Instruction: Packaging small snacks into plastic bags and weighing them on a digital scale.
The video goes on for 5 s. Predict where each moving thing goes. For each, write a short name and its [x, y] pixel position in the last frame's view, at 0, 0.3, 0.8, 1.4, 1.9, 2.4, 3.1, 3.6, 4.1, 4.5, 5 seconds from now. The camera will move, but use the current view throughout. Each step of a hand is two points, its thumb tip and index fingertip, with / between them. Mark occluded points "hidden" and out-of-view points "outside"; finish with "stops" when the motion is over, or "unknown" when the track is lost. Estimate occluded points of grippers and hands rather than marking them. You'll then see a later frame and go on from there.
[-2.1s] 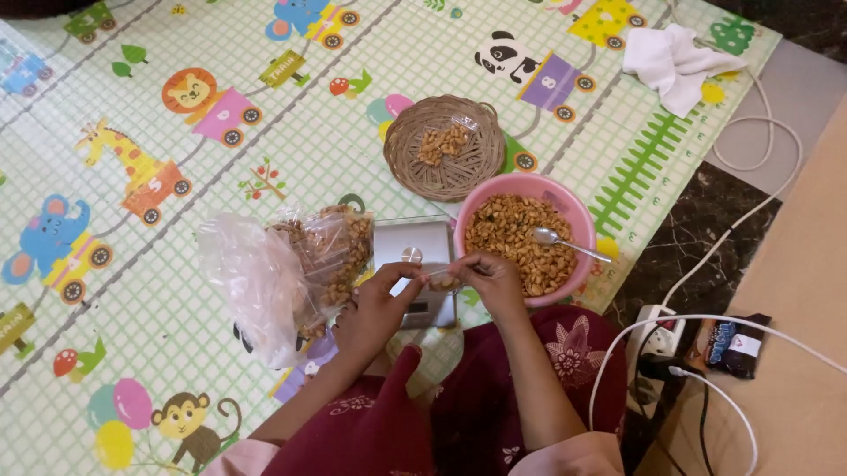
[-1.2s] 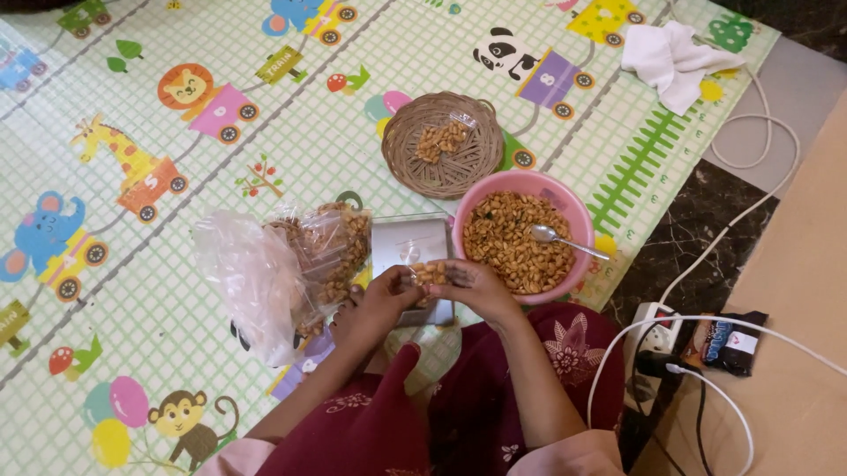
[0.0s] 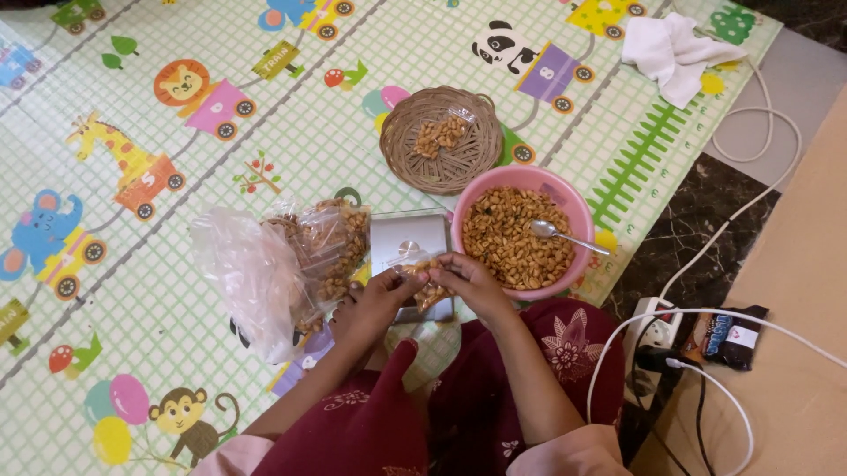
small clear bag of snacks: [423, 283] [424, 281] [421, 279] [420, 281] [427, 283] [432, 284] [420, 268] [419, 267] [413, 267] [419, 264] [423, 265]
left hand: [423, 282]/[415, 286] [428, 277]/[418, 282] [426, 276]/[412, 285] [415, 271]/[415, 269] [435, 290]/[420, 285] [433, 298]/[429, 280] [434, 294]/[418, 267] [430, 294]/[411, 269] [422, 284]/[404, 264] [423, 281]/[411, 260] [420, 281]/[408, 256]
right hand: [430, 275]/[428, 268] [430, 279]/[430, 272] [429, 284]/[429, 276] [429, 274]/[432, 259] [435, 272]/[434, 256] [435, 272]/[441, 247] [431, 280]/[436, 259] [439, 277]/[435, 264] [427, 285]/[426, 264] [433, 270]/[433, 257] [433, 269]/[432, 263]

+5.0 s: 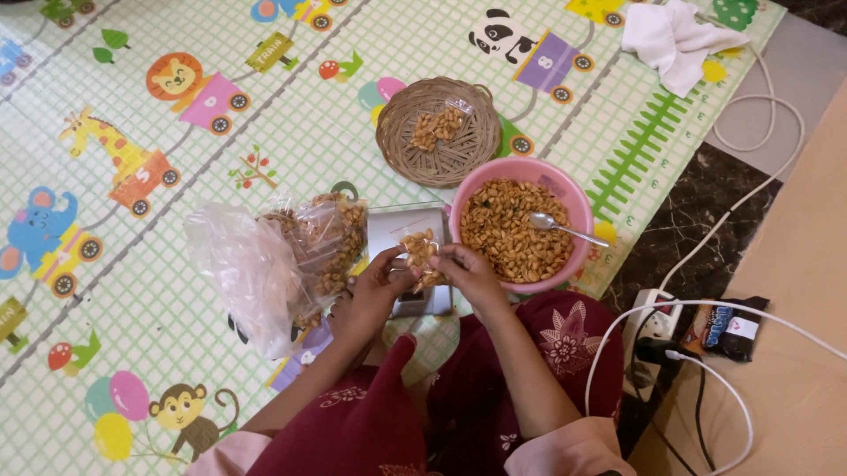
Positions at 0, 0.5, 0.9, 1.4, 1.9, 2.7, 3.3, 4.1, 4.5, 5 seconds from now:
left hand: [419, 274]/[406, 249] [426, 284]/[403, 245] [420, 279]/[399, 245] [421, 279]/[396, 241] [421, 284]/[400, 242] [419, 278]/[403, 259] [413, 271]/[408, 254] [421, 272]/[420, 264] stops

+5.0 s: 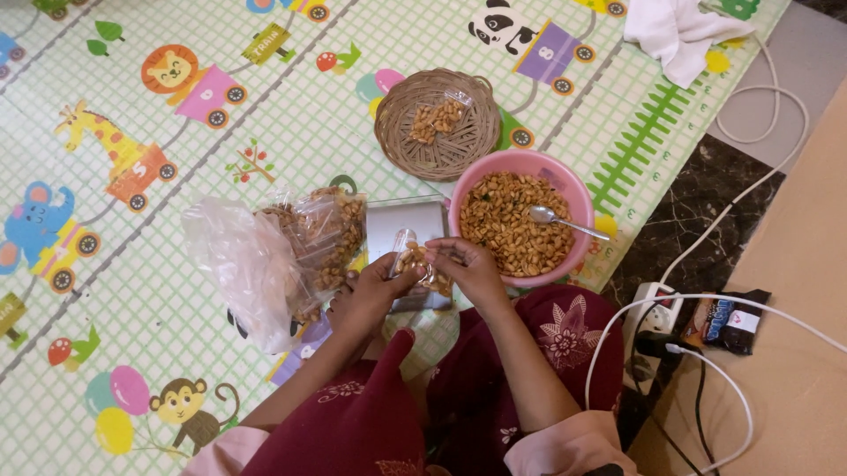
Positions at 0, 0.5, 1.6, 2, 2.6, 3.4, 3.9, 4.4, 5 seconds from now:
small clear bag of snacks: [421, 262] [421, 262] [440, 198] [431, 127] stops
metal spoon: [564, 222] [564, 222] [564, 222] [564, 222] [567, 217] [559, 207] stops
left hand: [425, 273]/[419, 261] [414, 268]/[413, 265] [379, 276]/[391, 280] [338, 266]/[333, 261] [321, 263]/[322, 262] [354, 226]/[357, 228] [367, 257]/[363, 262] [362, 267]/[349, 265] [364, 271]/[346, 228]
right hand: [424, 260]/[425, 246] [427, 260]/[430, 244] [457, 198]/[458, 190] [481, 175]/[491, 165] [567, 229]/[581, 209] [572, 202]/[569, 200] [571, 205]/[566, 203] [570, 207]/[565, 214] [571, 204]/[565, 211]

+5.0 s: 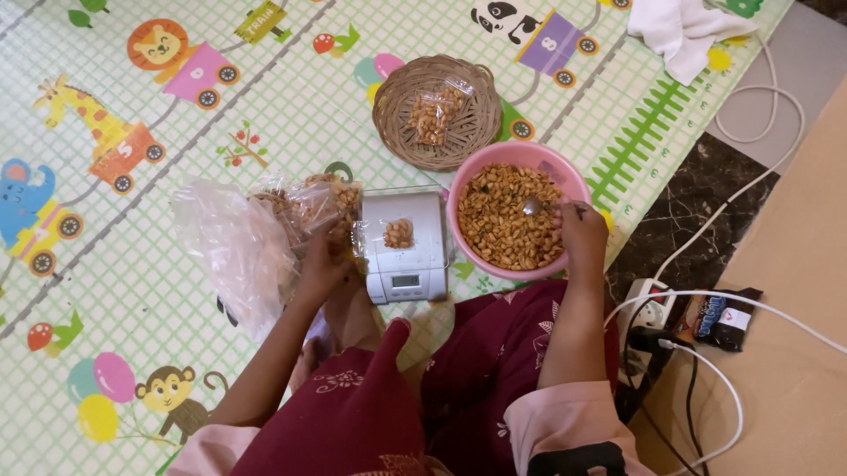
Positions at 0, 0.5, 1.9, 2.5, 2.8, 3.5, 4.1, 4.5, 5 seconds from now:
metal spoon: [553, 206] [552, 206] [517, 213] [534, 209] [537, 203] [525, 204] [536, 192] [503, 203] [497, 197]
left hand: [355, 265]/[337, 221] [357, 264]/[353, 208] [402, 258]/[387, 208] [407, 253]/[397, 248] [401, 248]/[389, 251] [414, 243]/[396, 213] [414, 247]/[390, 209] stops
right hand: [564, 202]/[558, 209] [562, 203]/[558, 210] [533, 207]/[530, 210] [544, 206]/[542, 211] [555, 198]/[548, 202] [549, 193]/[539, 198] [559, 185]/[553, 197] [517, 201]/[513, 200] [513, 192]/[507, 194]

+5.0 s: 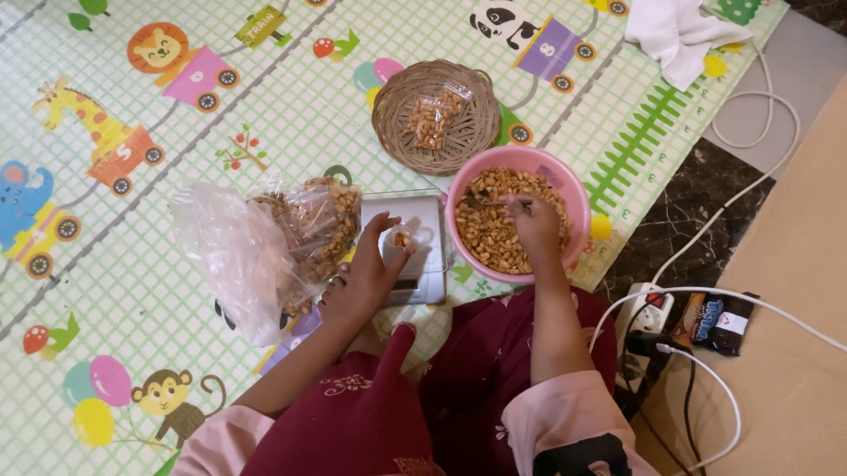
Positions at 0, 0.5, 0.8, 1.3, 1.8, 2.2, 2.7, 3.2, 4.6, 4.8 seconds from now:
small clear bag of snacks: [400, 241] [398, 240] [398, 240] [403, 239] [407, 223] [398, 232] stops
metal spoon: [498, 202] [504, 211] [511, 210] [469, 214] [456, 209] [521, 190] [535, 189] [539, 192] [505, 223] [508, 218]
left hand: [414, 251]/[387, 214] [413, 251]/[386, 214] [412, 249]/[384, 213] [420, 250]/[391, 209] [418, 237]/[389, 193] [389, 244]/[361, 216] [385, 271]/[337, 241] [380, 272]/[333, 248] [380, 272]/[323, 240] [378, 272]/[323, 240]
right hand: [513, 197]/[506, 199] [524, 201]/[514, 208] [530, 199]/[527, 205] [498, 201]/[489, 204] [473, 209]/[466, 210] [548, 190]/[537, 190] [578, 193]/[565, 192] [588, 192]/[565, 190] [514, 212]/[511, 222] [519, 208]/[515, 214]

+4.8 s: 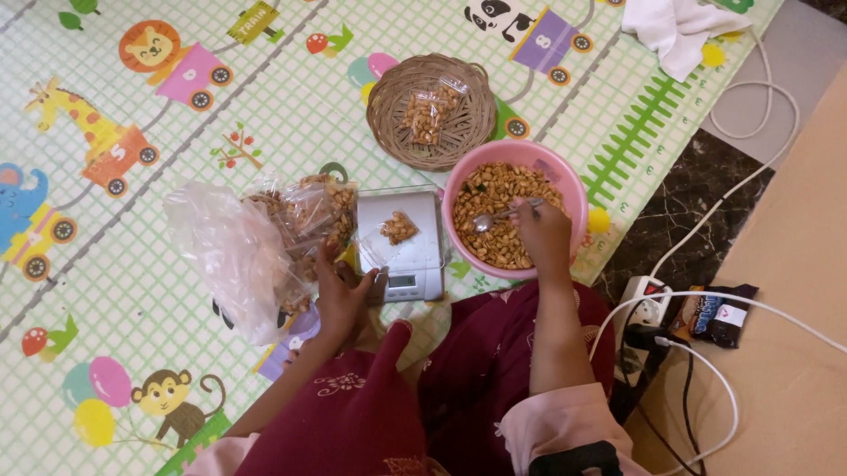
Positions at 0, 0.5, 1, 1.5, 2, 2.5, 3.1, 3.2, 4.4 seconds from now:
metal spoon: [506, 214] [503, 213] [494, 210] [500, 204] [500, 208] [497, 211] [505, 209] [505, 209] [470, 212]
left hand: [377, 270]/[320, 238] [376, 269]/[320, 239] [377, 270]/[321, 239] [376, 271]/[321, 240] [374, 271]/[320, 239] [374, 271]/[322, 240] [375, 272]/[321, 240] [375, 272]/[321, 240] [400, 255]/[363, 209]
right hand: [517, 204]/[513, 211] [519, 208]/[515, 206] [505, 206]/[498, 205] [518, 200]/[509, 199] [516, 201]/[506, 203] [512, 202]/[503, 205] [529, 198]/[516, 206] [530, 197]/[516, 205] [502, 197]/[488, 203]

